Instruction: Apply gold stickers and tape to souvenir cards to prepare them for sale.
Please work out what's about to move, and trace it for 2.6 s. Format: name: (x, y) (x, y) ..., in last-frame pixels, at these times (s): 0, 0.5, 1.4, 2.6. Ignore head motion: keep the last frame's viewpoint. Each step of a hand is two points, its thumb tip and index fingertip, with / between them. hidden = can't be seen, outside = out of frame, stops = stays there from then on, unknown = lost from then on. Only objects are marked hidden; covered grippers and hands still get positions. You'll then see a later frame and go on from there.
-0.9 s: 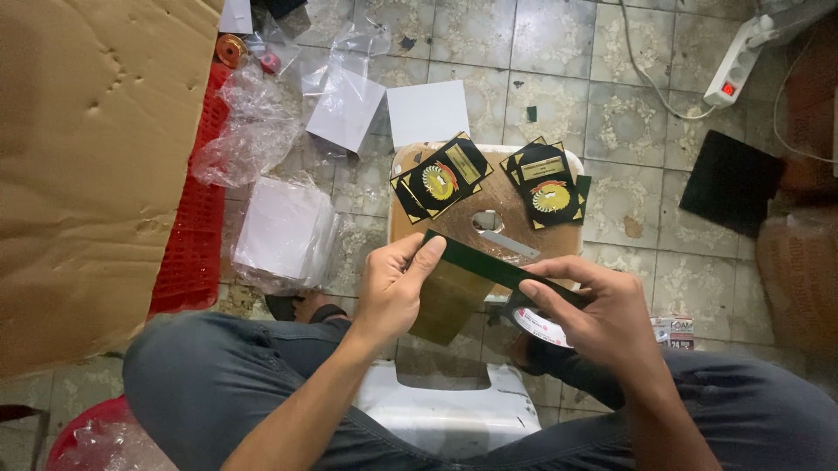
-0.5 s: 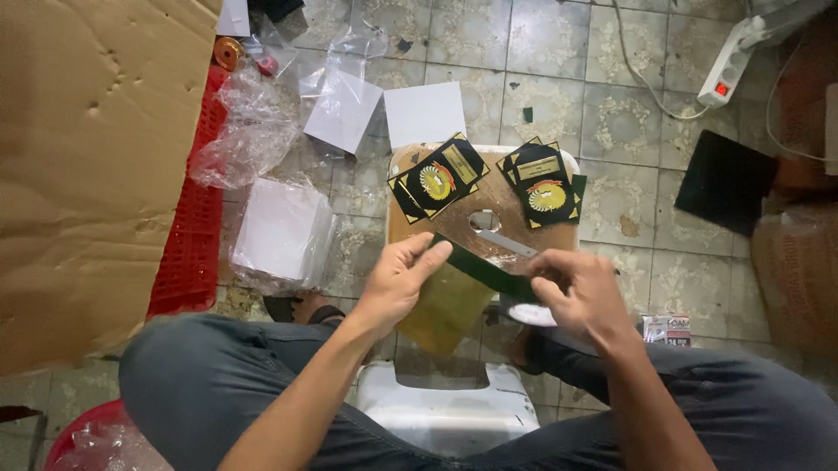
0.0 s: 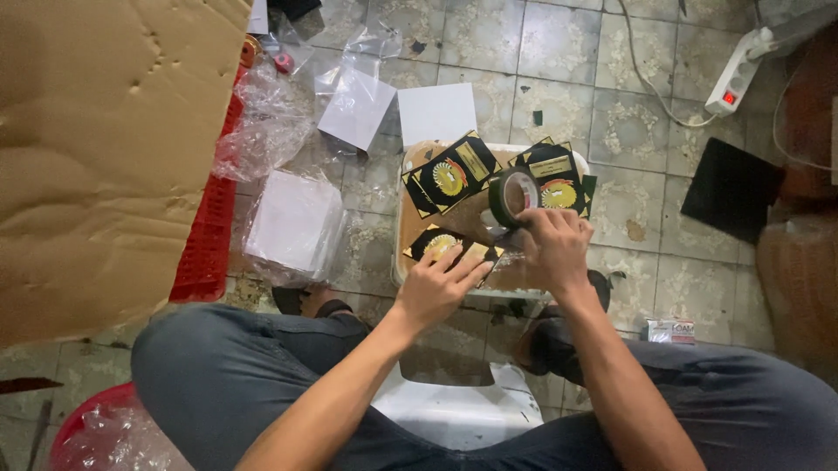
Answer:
roll of dark green tape: (513, 198) (494, 205) stops
metal cutter blade: (517, 243) (520, 241) (487, 255) (494, 263)
left hand: (480, 273)/(490, 264) (464, 284)/(476, 277) (456, 294)/(471, 284) (457, 292)/(470, 282)
right hand: (525, 232)/(525, 217) (532, 260)/(537, 250) (517, 275)/(498, 264) (522, 281)/(502, 273)

